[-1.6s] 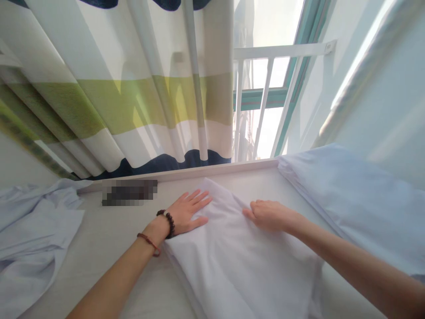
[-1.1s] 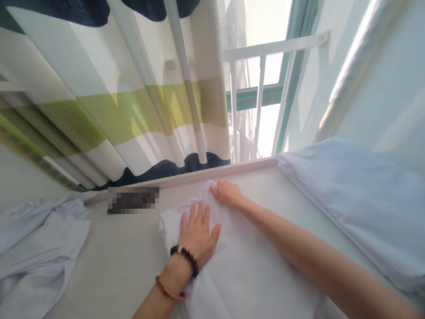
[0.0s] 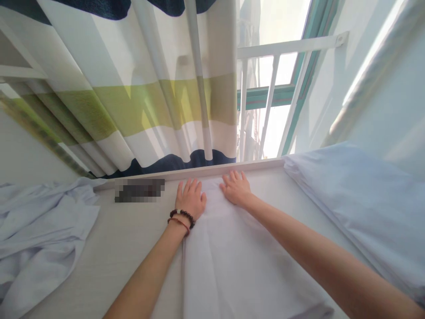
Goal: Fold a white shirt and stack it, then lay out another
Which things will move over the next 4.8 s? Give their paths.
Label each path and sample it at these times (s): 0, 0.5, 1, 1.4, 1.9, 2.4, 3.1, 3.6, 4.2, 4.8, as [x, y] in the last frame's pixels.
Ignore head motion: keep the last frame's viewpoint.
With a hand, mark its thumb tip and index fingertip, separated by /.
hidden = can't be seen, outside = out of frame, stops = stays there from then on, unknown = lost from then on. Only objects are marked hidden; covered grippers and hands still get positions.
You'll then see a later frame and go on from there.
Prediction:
white shirt: [232, 253] [231, 250] [234, 248] [232, 246] [234, 248] [235, 252] [234, 254] [235, 249] [233, 241] [233, 239]
left hand: [204, 193]/[203, 183] [207, 196]/[203, 187] [222, 218]/[217, 201] [206, 200]/[205, 192] [210, 206]/[206, 193] [211, 206]/[207, 194] [216, 189]/[209, 189] [213, 190]/[204, 181] [226, 221]/[221, 202] [226, 259]/[221, 221]
right hand: [221, 183]/[222, 175] [222, 182]/[223, 177] [227, 180]/[228, 174] [229, 183]/[231, 175] [228, 184]/[231, 175] [229, 185]/[231, 177] [228, 185]/[231, 176] [233, 181]/[236, 172] [239, 218]/[239, 199] [249, 238]/[248, 212]

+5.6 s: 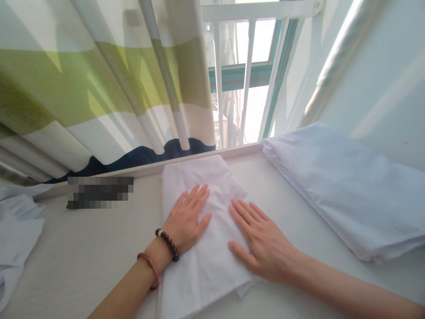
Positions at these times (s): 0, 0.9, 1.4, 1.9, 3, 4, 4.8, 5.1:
white shirt: [209, 229] [206, 232] [205, 234] [203, 232] [220, 239] [370, 165] [346, 165] [347, 167]
left hand: [208, 213]/[211, 193] [209, 303]/[205, 226] [196, 301]/[207, 246] [190, 176]/[182, 168] [179, 192]/[181, 187] [304, 143]/[287, 130] [294, 145]/[281, 142] [288, 149]/[271, 142]
right hand: [231, 244]/[227, 210] [236, 242]/[235, 208] [239, 225]/[238, 204] [201, 172]/[209, 161] [232, 192]/[227, 180] unknown

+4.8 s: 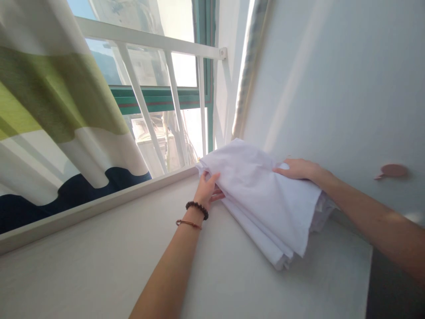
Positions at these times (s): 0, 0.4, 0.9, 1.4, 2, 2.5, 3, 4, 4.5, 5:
white shirt: [259, 188] [260, 190] [261, 191] [255, 195] [258, 195] [259, 196] [272, 196] hidden hidden hidden
left hand: [221, 175]/[213, 170] [218, 178]/[206, 170] [215, 176]/[203, 161] [223, 178]/[213, 166] [249, 207]/[238, 181] [240, 219]/[236, 195] [180, 254]/[183, 232] unknown
right hand: [272, 172]/[281, 167] [275, 178]/[285, 175] [271, 175]/[274, 166] [238, 163]/[236, 154] [264, 179]/[264, 166] [262, 198]/[262, 181] [209, 229]/[210, 204] [110, 258]/[121, 241] [109, 261]/[121, 242] [110, 264]/[123, 241]

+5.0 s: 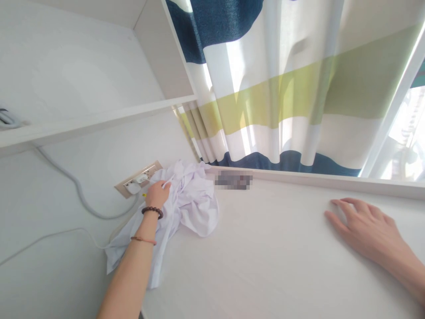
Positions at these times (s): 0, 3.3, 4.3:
white shirt: [173, 204] [355, 238] [386, 245]
left hand: [167, 182]/[165, 181] [196, 205]/[198, 197] [227, 195]/[228, 189]
right hand: [328, 213]/[331, 203] [368, 220]/[367, 215] [341, 230]/[319, 232]

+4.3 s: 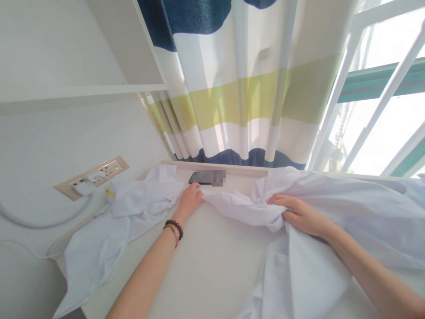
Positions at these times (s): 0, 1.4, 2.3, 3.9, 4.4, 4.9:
white shirt: [312, 222] [319, 221] [321, 222] [311, 208] [314, 215] [319, 223]
left hand: [198, 191]/[200, 186] [215, 189]/[218, 183] [202, 186]/[202, 177] [221, 174]/[223, 173] [257, 214]/[258, 181] [274, 243]/[262, 233]
right hand: [286, 214]/[271, 218] [294, 207]/[284, 209] [295, 207]/[284, 208] [325, 177]/[324, 183] unknown

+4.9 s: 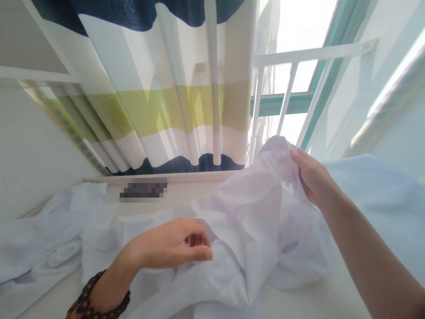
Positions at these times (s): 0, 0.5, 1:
white shirt: [249, 222] [242, 215] [235, 225]
left hand: [211, 257]/[205, 248] [199, 174]/[198, 179] [202, 194]/[200, 181]
right hand: [285, 153]/[278, 149] [285, 164]/[280, 150] [268, 161]/[264, 178]

